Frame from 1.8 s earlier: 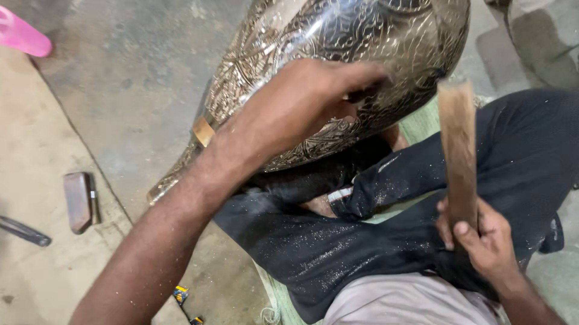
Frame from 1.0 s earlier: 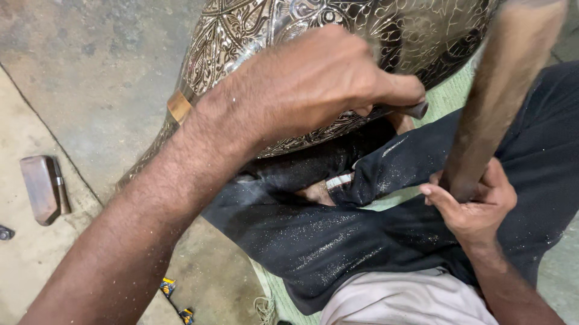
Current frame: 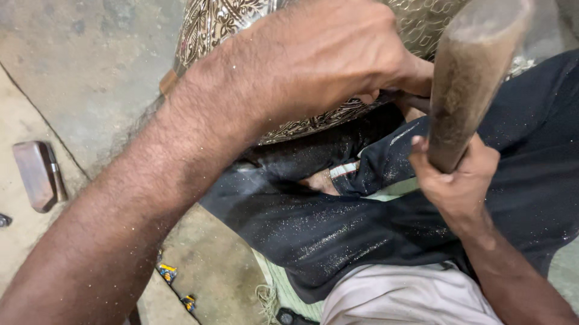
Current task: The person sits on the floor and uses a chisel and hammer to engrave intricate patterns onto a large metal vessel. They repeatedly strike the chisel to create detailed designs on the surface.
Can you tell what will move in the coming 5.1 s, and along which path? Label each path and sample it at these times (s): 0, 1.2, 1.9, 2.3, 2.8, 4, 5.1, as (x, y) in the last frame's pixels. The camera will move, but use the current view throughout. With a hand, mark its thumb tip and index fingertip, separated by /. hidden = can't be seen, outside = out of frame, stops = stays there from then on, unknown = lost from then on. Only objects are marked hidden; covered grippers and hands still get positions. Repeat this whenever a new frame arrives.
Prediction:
small metal chisel: (403, 98) (421, 101) (419, 98) (422, 105) (410, 106) (421, 99) (403, 108)
wooden mallet stick: (469, 86) (524, 159) (532, 159) (524, 175) (525, 169) (516, 165) (505, 111)
left hand: (406, 85)/(420, 84) (415, 88)/(413, 85) (406, 87)/(422, 81) (421, 87)/(417, 86) (404, 98)/(407, 93) (418, 87)/(412, 81) (394, 96)/(400, 91)
right hand: (421, 143)/(439, 145) (435, 146)/(454, 144) (462, 140)/(488, 152) (441, 146)/(463, 148) (430, 145)/(447, 157) (449, 138)/(474, 146) (421, 142)/(433, 152)

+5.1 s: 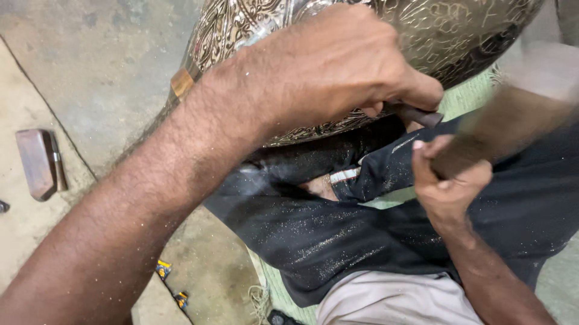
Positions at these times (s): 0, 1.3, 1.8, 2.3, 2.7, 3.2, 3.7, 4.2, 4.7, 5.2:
small metal chisel: (412, 113) (425, 102) (421, 105) (410, 101) (410, 103) (411, 97) (401, 107) outside outside outside
wooden mallet stick: (507, 122) (525, 168) (523, 171) (527, 172) (535, 159) (549, 169) (533, 154) outside outside outside
left hand: (403, 101)/(410, 95) (412, 84)/(422, 86) (416, 89)/(418, 93) (395, 88)/(413, 91) (395, 85)/(424, 86) (388, 85)/(420, 84) (362, 79)/(410, 82) outside (338, 19)/outside (331, 5)/outside
right hand: (422, 147)/(433, 158) (443, 145)/(456, 153) (437, 146)/(452, 154) (435, 150)/(449, 155) (430, 144)/(450, 148) (450, 142)/(466, 149) (443, 143)/(458, 140) (521, 151)/(539, 162) outside outside

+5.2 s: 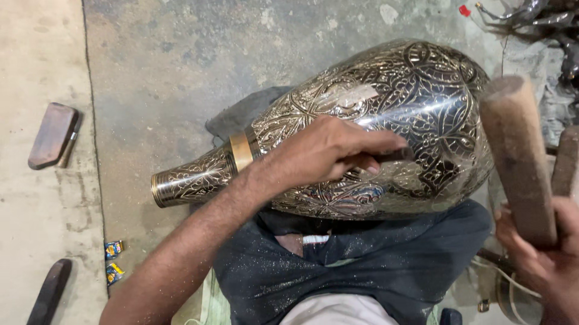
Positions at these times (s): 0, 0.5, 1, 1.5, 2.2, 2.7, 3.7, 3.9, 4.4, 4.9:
wooden mallet stick: (520, 162) (544, 181) (548, 184) (538, 187) (539, 179) (527, 165) (544, 170) (434, 157) (542, 188) (541, 191)
left hand: (377, 157)/(405, 145) (380, 160)/(405, 143) (376, 162)/(401, 147) (375, 167)/(399, 145) (375, 161)/(402, 145) (373, 159)/(405, 146) (368, 164)/(396, 148) (366, 161)/(390, 151) (369, 154)/(400, 147) (371, 159)/(405, 144)
right hand: (497, 222)/(514, 217) (485, 211)/(495, 196) (492, 201)/(494, 177) (482, 213)/(483, 188) (485, 199)/(496, 193) (471, 201)/(480, 191) (469, 201)/(479, 187) (468, 208)/(478, 191) (474, 196)/(484, 186) (464, 198)/(477, 183)

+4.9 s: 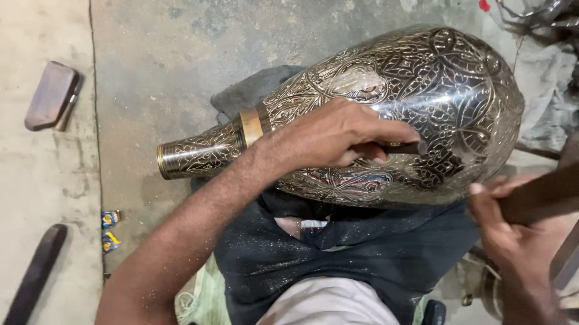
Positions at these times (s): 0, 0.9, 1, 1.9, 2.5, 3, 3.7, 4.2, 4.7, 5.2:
small metal chisel: (400, 148) (395, 150) (397, 149) (385, 146) (400, 151) (399, 161) (392, 169) (393, 167) stops
wooden mallet stick: (546, 194) (454, 153) (546, 177) (528, 173) (559, 216) (575, 229) (562, 246) (555, 247) (489, 206) (462, 182)
left hand: (380, 150)/(419, 136) (375, 146)/(420, 138) (371, 145)/(416, 138) (375, 141)/(408, 132) (385, 152)/(421, 149) (380, 158)/(422, 154) (379, 169)/(417, 170) (373, 161)/(410, 163) (378, 160)/(416, 157) (376, 160)/(415, 162)
right hand: (467, 196)/(483, 181) (465, 194)/(481, 186) (470, 188)/(483, 189) (499, 213)/(517, 211) (474, 252)/(498, 235) (472, 243)/(491, 232) (461, 231)/(484, 215) (457, 228)/(480, 208) (465, 223)/(486, 206) (459, 221)/(478, 206)

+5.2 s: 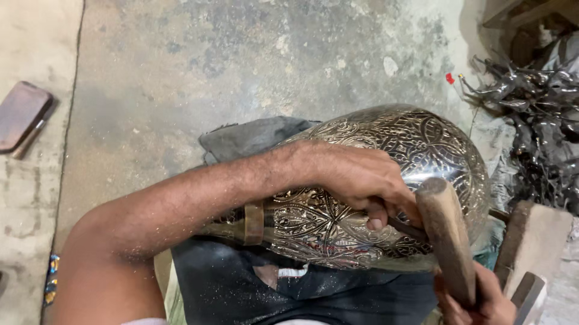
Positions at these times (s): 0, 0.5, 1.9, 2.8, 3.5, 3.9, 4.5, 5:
small metal chisel: (407, 229) (403, 225) (401, 221) (403, 219) (401, 215) (400, 213) (397, 207) (288, 133)
wooden mallet stick: (448, 242) (447, 247) (522, 292) (515, 245) (455, 233) (530, 268) (445, 232) (414, 265)
left hand: (390, 223)/(425, 229) (386, 219)/(418, 220) (386, 221)/(422, 223) (388, 219)/(423, 216) (386, 215)/(418, 214) (384, 219)/(416, 214) (380, 215)/(414, 205) (298, 143)/(317, 119)
right hand: (447, 279)/(462, 265) (447, 281)/(459, 270) (451, 271)/(463, 266) (447, 264)/(460, 254) (440, 268)/(449, 255) (451, 271)/(456, 264) (449, 267)/(452, 257) (422, 300)/(420, 276)

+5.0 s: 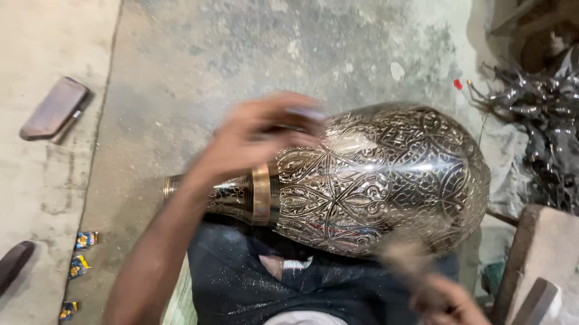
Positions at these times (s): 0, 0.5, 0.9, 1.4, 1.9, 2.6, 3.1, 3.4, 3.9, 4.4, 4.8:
large engraved metal vase: (371, 181) (373, 190) (377, 191) (377, 192) (376, 196) (381, 176) stops
small metal chisel: (285, 129) (162, 175) (204, 174) (201, 184) (172, 244) (95, 226) (401, 201) (427, 218) (420, 252) (421, 258) (416, 260)
wooden mallet stick: (414, 271) outside outside outside outside outside outside outside (469, 306) (470, 293) outside
left hand: (294, 140)/(311, 117) (114, 205)/(143, 180) (127, 223)/(180, 176) (117, 256)/(167, 199) (127, 281)/(182, 194) (95, 218)/(80, 211) (399, 212)/(416, 177) (420, 225)/(456, 221) (413, 242)/(430, 248) (424, 247)/(432, 252) (415, 251)/(420, 251)
right hand: (422, 307)/(420, 283) (446, 281)/(432, 264) (520, 205)/(491, 191) (513, 197)/(489, 205) (507, 194)/(502, 197) (435, 303)/(437, 292) outside outside outside/(418, 315) (395, 299)/(406, 302) (386, 285)/(393, 293)

